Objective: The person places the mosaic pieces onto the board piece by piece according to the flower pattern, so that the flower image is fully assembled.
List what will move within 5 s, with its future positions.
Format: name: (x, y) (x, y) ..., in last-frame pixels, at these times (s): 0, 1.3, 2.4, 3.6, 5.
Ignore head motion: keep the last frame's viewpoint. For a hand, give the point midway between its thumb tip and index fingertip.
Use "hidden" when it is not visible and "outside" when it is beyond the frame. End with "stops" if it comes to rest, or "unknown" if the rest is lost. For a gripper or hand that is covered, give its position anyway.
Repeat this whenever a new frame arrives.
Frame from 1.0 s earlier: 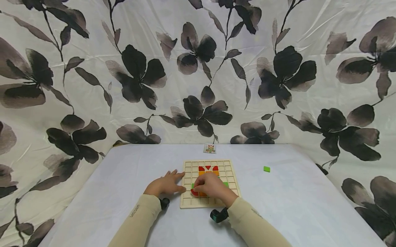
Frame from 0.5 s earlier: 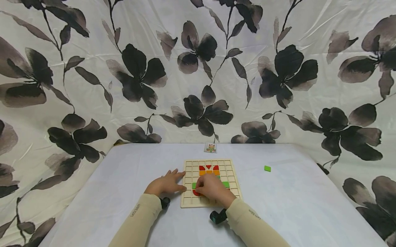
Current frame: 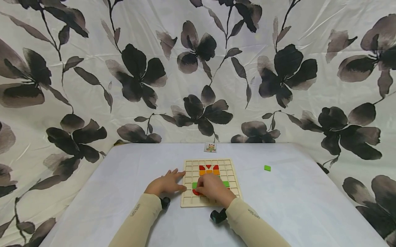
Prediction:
green square mosaic piece: (267, 168) (267, 168) (267, 166) (262, 173) (226, 188)
right hand: (191, 189) (229, 172) (260, 167) (255, 174) (217, 188)

